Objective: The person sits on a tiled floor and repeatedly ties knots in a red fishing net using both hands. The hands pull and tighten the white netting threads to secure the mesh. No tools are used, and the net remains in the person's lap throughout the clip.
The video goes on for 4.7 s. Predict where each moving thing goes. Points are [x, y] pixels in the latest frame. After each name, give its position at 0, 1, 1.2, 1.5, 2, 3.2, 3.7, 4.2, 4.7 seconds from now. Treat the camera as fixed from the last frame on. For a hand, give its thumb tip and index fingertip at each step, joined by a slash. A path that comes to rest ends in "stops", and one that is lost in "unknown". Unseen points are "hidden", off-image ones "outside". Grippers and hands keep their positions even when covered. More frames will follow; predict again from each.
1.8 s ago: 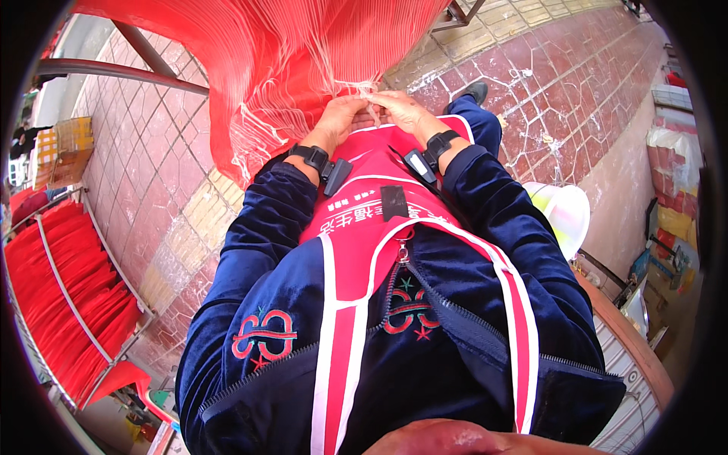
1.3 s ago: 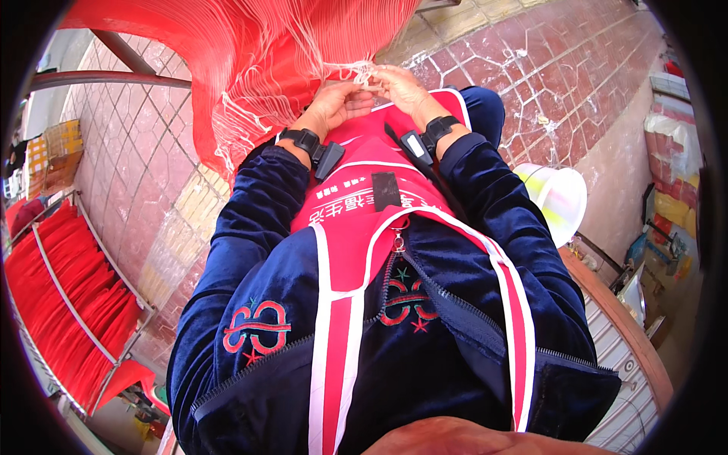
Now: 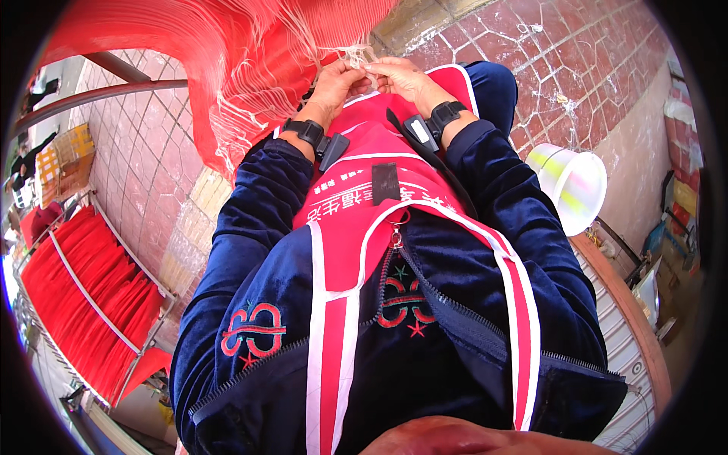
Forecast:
red net with white thread ends: [259, 45] [254, 30] [254, 29] [253, 34] [249, 30] [259, 34] [256, 39] stops
left hand: [362, 67]/[363, 68] [340, 54]/[347, 52] [342, 52]/[348, 50] [341, 55]/[347, 53] [335, 66]/[339, 66] [368, 61]/[369, 67] [365, 62]/[365, 66] [360, 66]/[361, 71] [359, 68]/[363, 71]
right hand: [370, 64]/[368, 68] [394, 42]/[387, 45] [390, 45]/[382, 47] [392, 44]/[380, 45] [376, 59]/[372, 62] [385, 69]/[378, 73] [379, 62]/[375, 65] [377, 61]/[373, 66] [371, 66]/[371, 70]

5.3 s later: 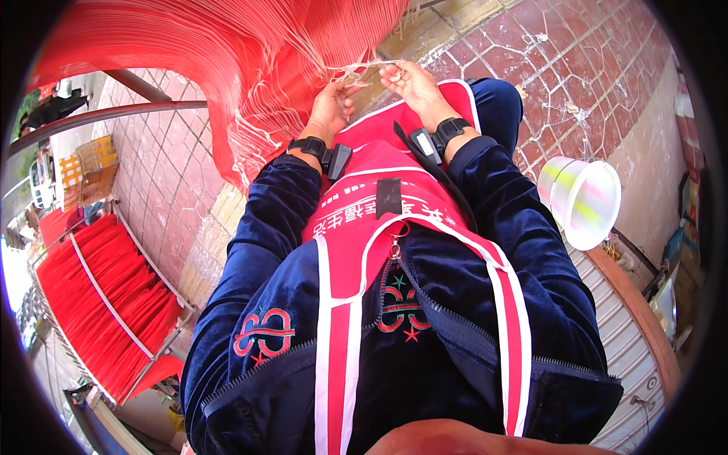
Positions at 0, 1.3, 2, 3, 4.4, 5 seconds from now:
left hand: [342, 83]/[348, 83] [338, 82]/[343, 84] [361, 95]/[361, 102] [383, 90]/[371, 93] [359, 88]/[369, 87] [372, 95]/[383, 97]
right hand: [399, 63]/[393, 66] [397, 71]/[397, 68] [391, 80]/[384, 82] [378, 77]/[370, 79] [390, 83]/[389, 83] [375, 82]/[372, 89]

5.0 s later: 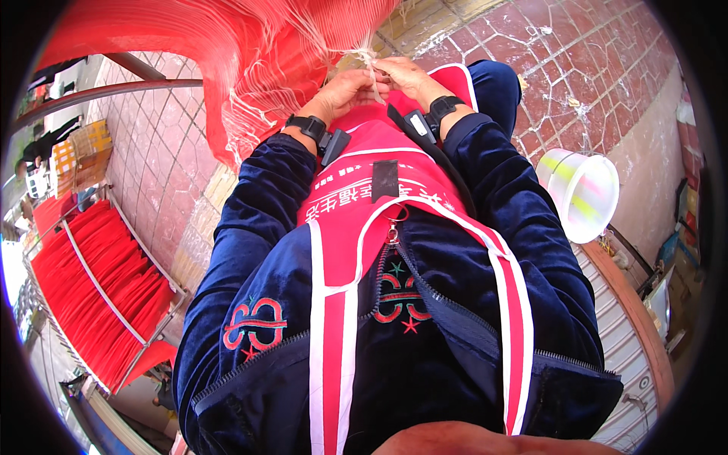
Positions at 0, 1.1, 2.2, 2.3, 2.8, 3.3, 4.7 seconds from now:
left hand: [372, 75]/[383, 78] [381, 62]/[386, 66] [364, 67]/[360, 68] [363, 71]/[361, 72] [365, 62]/[367, 58] [387, 72]/[390, 72] [380, 78]/[379, 81]
right hand: [376, 63]/[372, 70] [397, 66]/[393, 70] [411, 46]/[407, 46] [410, 47]/[406, 47] [403, 52]/[397, 52] [399, 53]/[395, 51] [395, 54]/[393, 57]

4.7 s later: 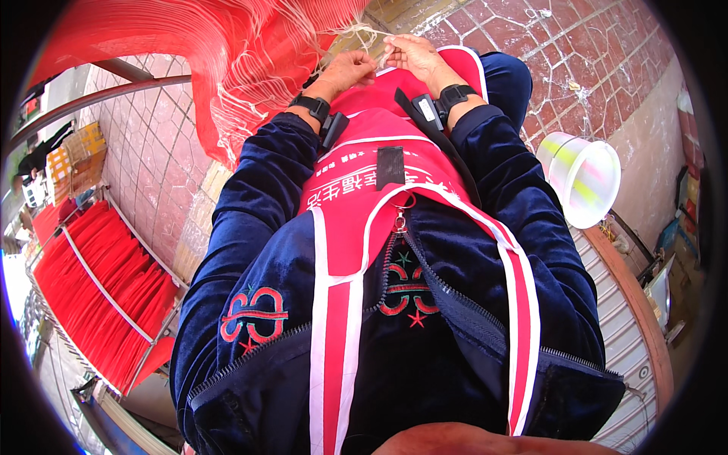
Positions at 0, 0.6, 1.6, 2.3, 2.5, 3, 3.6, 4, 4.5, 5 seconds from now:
left hand: [374, 64]/[374, 67] [371, 58]/[371, 62] [372, 53]/[374, 57] [368, 55]/[370, 58] [366, 56]/[368, 59] [365, 56]/[366, 60] [359, 51]/[361, 55] [358, 49]/[361, 52] [359, 49]/[364, 55] [371, 51]/[372, 51]
right hand: [390, 39]/[388, 42] [386, 40]/[379, 44] [379, 48]/[376, 51] [381, 46]/[378, 49] [388, 37]/[384, 40] [393, 33]/[390, 33] [393, 34]/[386, 33] [378, 50]/[375, 51] stops

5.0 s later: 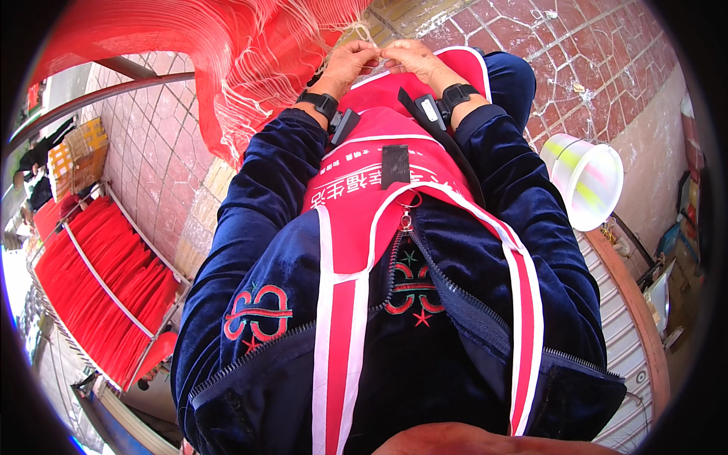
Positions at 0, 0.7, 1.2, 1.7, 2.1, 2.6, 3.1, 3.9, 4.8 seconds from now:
left hand: [377, 50]/[378, 50] [363, 45]/[367, 47] [355, 43]/[360, 46] [374, 59]/[378, 61] [378, 60]/[381, 63] [378, 59]/[381, 64] [373, 66]/[371, 71] [349, 74]/[349, 76] [345, 66]/[344, 68]
right hand: [384, 51]/[381, 55] [391, 46]/[385, 44] [393, 41]/[400, 37] [391, 51]/[392, 51] [384, 57]/[385, 59] [385, 58]/[388, 60] [399, 46]/[404, 50] [406, 42]/[404, 48] [393, 43]/[389, 44]

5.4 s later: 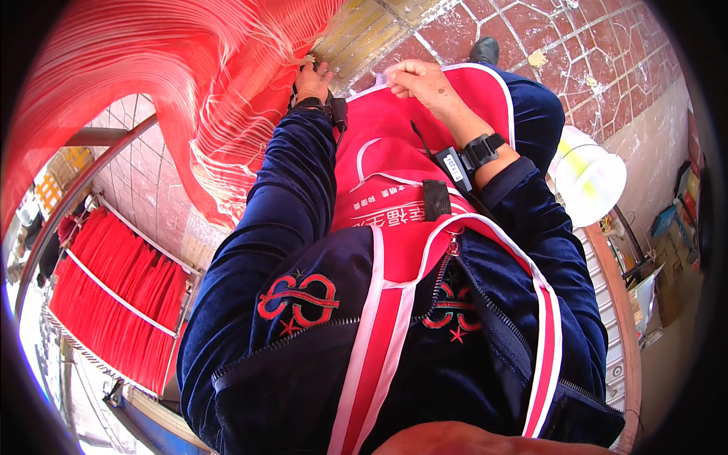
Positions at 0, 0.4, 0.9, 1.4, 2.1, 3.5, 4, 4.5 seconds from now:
red net with white thread ends: [216, 68] [214, 69] [219, 72] [218, 74] [217, 75] [221, 89] stops
left hand: [311, 63]/[308, 60] [317, 61]/[321, 59] [325, 72]/[339, 72] [339, 83]/[347, 82] [347, 85]/[353, 84] [323, 81]/[333, 79] [313, 80]/[323, 77] [324, 77]/[334, 82]
right hand: [394, 73]/[388, 73] [387, 61]/[385, 56] [384, 64]/[381, 54] [388, 73]/[382, 69] [376, 80]/[375, 77] [367, 60]/[365, 63] [376, 55]/[373, 58] [373, 52]/[368, 55]

